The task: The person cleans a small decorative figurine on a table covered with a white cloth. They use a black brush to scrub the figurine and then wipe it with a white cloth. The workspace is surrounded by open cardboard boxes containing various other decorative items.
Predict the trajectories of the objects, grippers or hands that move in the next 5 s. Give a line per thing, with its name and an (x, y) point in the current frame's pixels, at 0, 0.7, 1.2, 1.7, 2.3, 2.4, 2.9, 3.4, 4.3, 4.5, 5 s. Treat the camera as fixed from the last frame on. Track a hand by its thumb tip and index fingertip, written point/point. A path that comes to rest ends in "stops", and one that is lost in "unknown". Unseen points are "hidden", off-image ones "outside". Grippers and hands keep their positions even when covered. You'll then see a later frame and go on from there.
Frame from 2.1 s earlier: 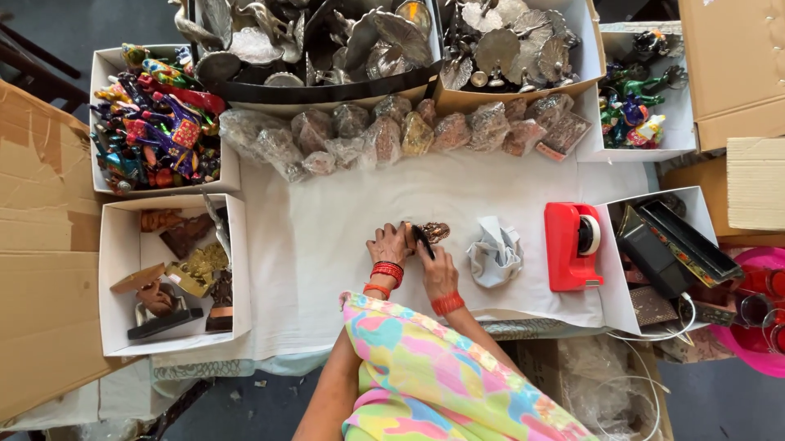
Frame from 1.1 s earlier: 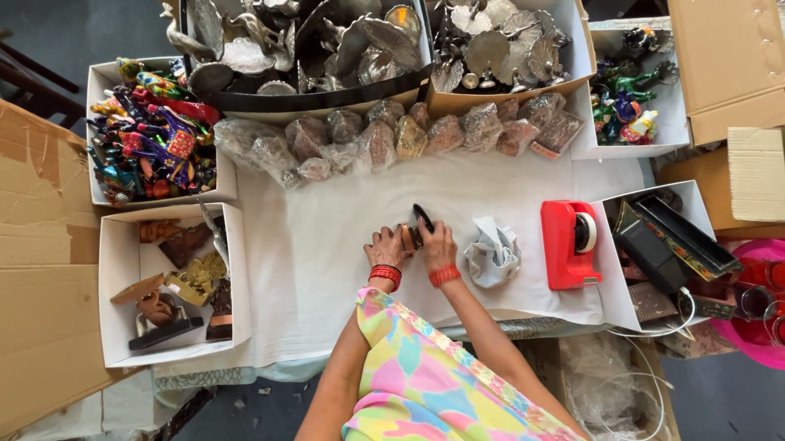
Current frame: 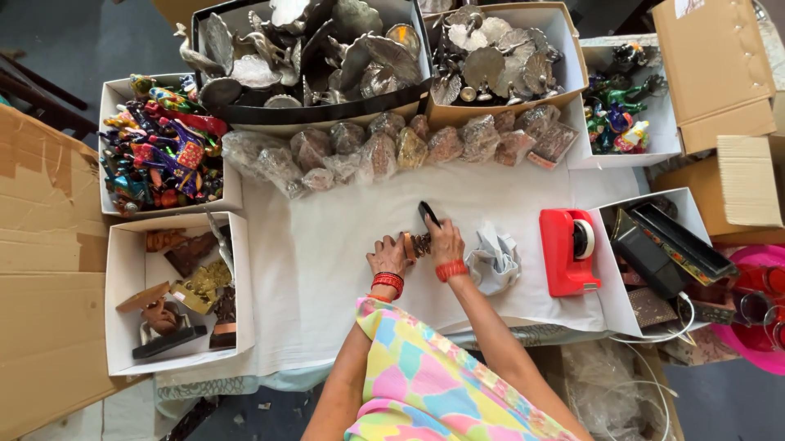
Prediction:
small copper-brown figurine: (421, 245) (425, 248) (426, 247) (428, 251) (422, 253) (412, 257) (425, 253) (426, 251) (429, 248) (439, 247) (427, 248)
black scrub brush: (429, 217) (440, 221) (447, 225) (479, 213) stops
white wiping cloth: (494, 260) (494, 260) (494, 260) (500, 271) (451, 248) (426, 247) (429, 260) (418, 238) (423, 255) (424, 243) (427, 264)
right hand: (440, 236)/(427, 215) (449, 238)/(437, 219) (457, 242)/(448, 223) (473, 248)/(492, 222) (453, 256)/(458, 235) (434, 257)/(429, 232) (432, 281)/(421, 260) (419, 253)/(409, 234) (427, 274)/(415, 255) (419, 259)/(408, 240) (428, 284)/(415, 266)

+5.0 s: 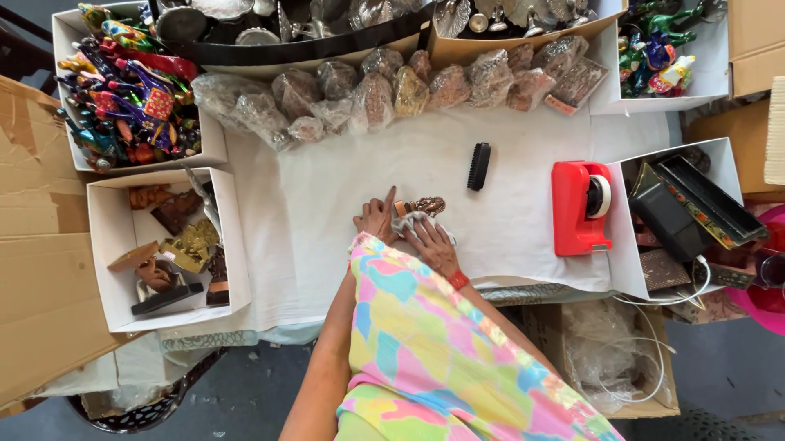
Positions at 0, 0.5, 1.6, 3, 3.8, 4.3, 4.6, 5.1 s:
small copper-brown figurine: (420, 207) (429, 201) (405, 216) (403, 206) (416, 196) (418, 197) stops
white wiping cloth: (417, 227) (418, 207) (416, 197) (415, 195) (425, 212) (413, 186) (435, 230) (482, 242)
left hand: (401, 238)/(387, 188) (408, 239)/(399, 200) (410, 228)/(394, 203) (408, 224)/(393, 203) (407, 224)/(393, 203) (408, 224)/(393, 204) (409, 223)/(395, 200) (417, 227)/(406, 201)
right hand: (419, 246)/(406, 227) (410, 231)/(409, 204) (424, 216)/(413, 192) (423, 208)/(410, 186) (423, 230)/(411, 208) (406, 204)/(392, 181) (441, 247)/(422, 219) (494, 241)/(491, 228)

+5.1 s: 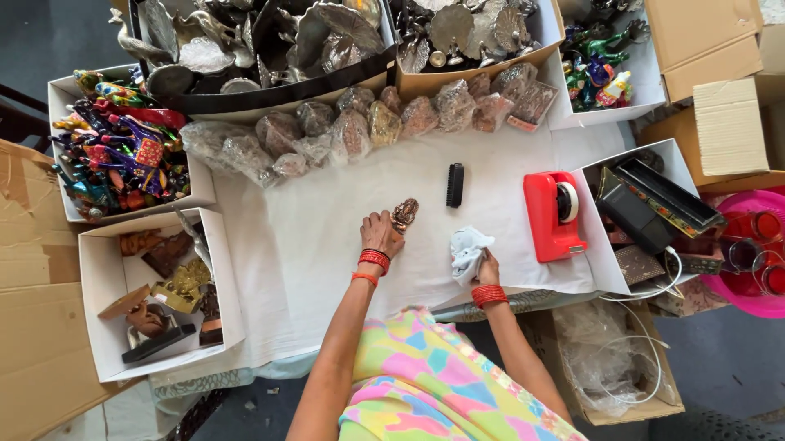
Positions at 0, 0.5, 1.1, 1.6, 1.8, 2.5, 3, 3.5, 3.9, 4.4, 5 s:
small copper-brown figurine: (404, 216) (408, 222) (395, 234) (394, 235) (398, 232) (401, 223) (399, 221) (404, 215) (401, 213) (410, 214) (405, 218)
white wiping cloth: (467, 252) (462, 240) (404, 208) (398, 217) (408, 211) (400, 235) (409, 235) (408, 227) (400, 226) (381, 217) (398, 260)
left hand: (401, 241)/(388, 217) (379, 221)/(380, 218) (404, 253)/(383, 219) (399, 251)/(374, 215) (399, 255)/(378, 216) (390, 245)/(377, 220) (392, 248)/(373, 215) (383, 237)/(371, 206) (389, 240)/(376, 203) (381, 233)/(375, 203) (380, 234)/(382, 206)
right hand: (477, 248)/(473, 237) (468, 240)/(464, 225) (407, 231)/(401, 215) (410, 227)/(394, 214) (417, 217)/(405, 201) (420, 228)/(407, 210) (405, 236)/(394, 220) (408, 234)/(396, 216) (415, 228)/(401, 212) (386, 224)/(379, 199) (402, 250)/(402, 240)

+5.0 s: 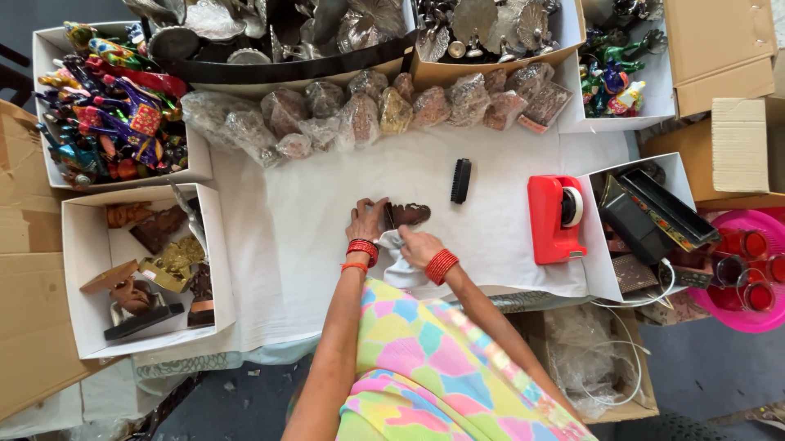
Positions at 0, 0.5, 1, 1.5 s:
white wiping cloth: (399, 256) (380, 212) (382, 230) (437, 223)
left hand: (381, 229)/(385, 200) (380, 225)/(378, 205) (385, 227)/(382, 198) (398, 241)/(391, 190)
right hand: (404, 247)/(404, 236) (388, 223)/(383, 199) (395, 232)/(390, 209) (449, 230)/(447, 206)

